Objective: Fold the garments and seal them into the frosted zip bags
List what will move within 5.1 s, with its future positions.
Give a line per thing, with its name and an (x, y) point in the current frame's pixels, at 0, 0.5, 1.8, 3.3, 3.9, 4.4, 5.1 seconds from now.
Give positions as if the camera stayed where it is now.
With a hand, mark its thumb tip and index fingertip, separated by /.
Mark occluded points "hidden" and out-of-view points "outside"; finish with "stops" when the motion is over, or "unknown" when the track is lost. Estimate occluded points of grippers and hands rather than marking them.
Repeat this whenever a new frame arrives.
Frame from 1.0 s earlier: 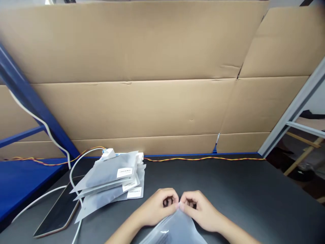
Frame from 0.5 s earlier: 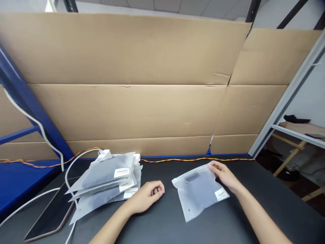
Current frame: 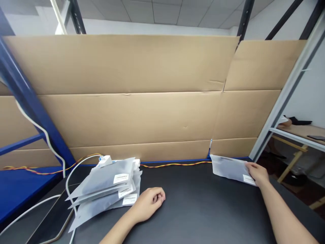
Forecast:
frosted zip bag with label: (106, 178) (106, 178) (106, 178) (106, 178) (106, 178) (104, 178) (185, 188)
left hand: (162, 197)/(163, 202) (166, 192)/(170, 184) (168, 188)/(173, 182) (168, 189)/(173, 182) (169, 189)/(173, 181) (167, 190)/(171, 184) (164, 177)/(165, 167)
right hand: (245, 163)/(244, 165) (202, 168)/(198, 162) (173, 189)/(169, 178) (174, 190)/(170, 178) (168, 181)/(164, 174) (125, 172)/(127, 162) (205, 190)/(200, 183)

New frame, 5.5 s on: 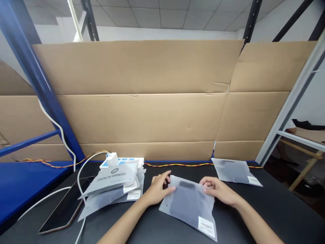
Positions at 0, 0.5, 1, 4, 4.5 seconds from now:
frosted zip bag with label: (189, 205) (190, 224) (171, 195) (188, 177) (188, 177)
navy blue garment: hidden hidden hidden (179, 235) (188, 235)
left hand: (174, 189)/(173, 175) (181, 194)/(181, 201) (160, 165)/(161, 170) outside/(176, 230) outside/(165, 219)
right hand: (203, 189)/(202, 189) (183, 195)/(185, 201) (196, 189)/(197, 194) outside (210, 241)/(204, 241)

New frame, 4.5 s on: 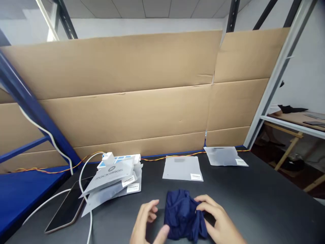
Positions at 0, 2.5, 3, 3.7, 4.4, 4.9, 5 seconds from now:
navy blue garment: (183, 215) (191, 217) (182, 206) (183, 203) stops
left hand: (166, 225)/(161, 204) (163, 231)/(169, 220) (169, 174)/(166, 178) (163, 168)/(162, 172) stops
right hand: (201, 215)/(196, 216) (232, 229)/(223, 216) (202, 168)/(202, 170) (206, 166)/(204, 166) stops

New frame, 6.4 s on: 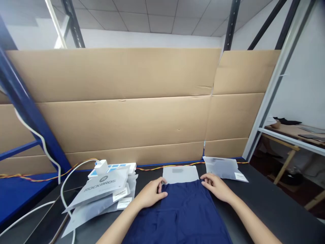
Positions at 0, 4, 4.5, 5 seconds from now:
frosted zip bag with label: (180, 174) (180, 174) (180, 174) (170, 202)
navy blue garment: (179, 216) (182, 216) (184, 223) (222, 217)
left hand: (167, 195)/(167, 186) (175, 228)/(178, 226) (176, 200)/(182, 194) (163, 198)/(165, 181)

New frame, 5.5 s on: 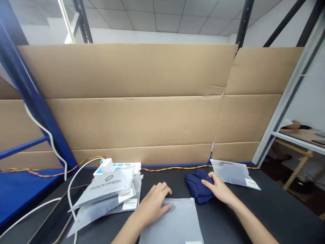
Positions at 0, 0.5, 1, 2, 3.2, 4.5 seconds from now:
frosted zip bag with label: (173, 223) (183, 228) (180, 234) (177, 242) (176, 236) (174, 231)
navy blue garment: (200, 186) (198, 177) (195, 189) (193, 208) (184, 221) hidden
left hand: (168, 206)/(172, 199) (175, 209)/(179, 213) (174, 215)/(179, 217) (182, 212)/(178, 211) (177, 201)/(173, 202) (168, 191)/(168, 195)
right hand: (203, 178)/(208, 180) (205, 172)/(207, 170) (199, 184)/(198, 172) (196, 212)/(187, 191) (189, 208)/(185, 200) (191, 207)/(184, 194)

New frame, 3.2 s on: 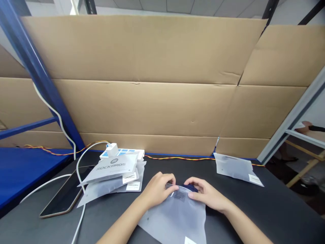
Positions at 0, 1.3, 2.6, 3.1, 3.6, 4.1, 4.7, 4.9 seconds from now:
frosted zip bag with label: (176, 217) (174, 212) (187, 223) (185, 223) (183, 222) (184, 220) (183, 218) (183, 216)
left hand: (178, 187)/(175, 188) (170, 177)/(170, 181) (186, 191)/(183, 196) (184, 190)/(182, 195) (182, 185)/(183, 193) (185, 201)/(184, 194) (183, 185)/(182, 191) (184, 188)/(182, 195)
right hand: (190, 194)/(186, 186) (192, 194)/(185, 182) (186, 189)/(187, 187) (189, 183)/(194, 185) (185, 187)/(185, 188) (186, 187)/(186, 187) (185, 187)/(184, 188) (187, 184)/(189, 186)

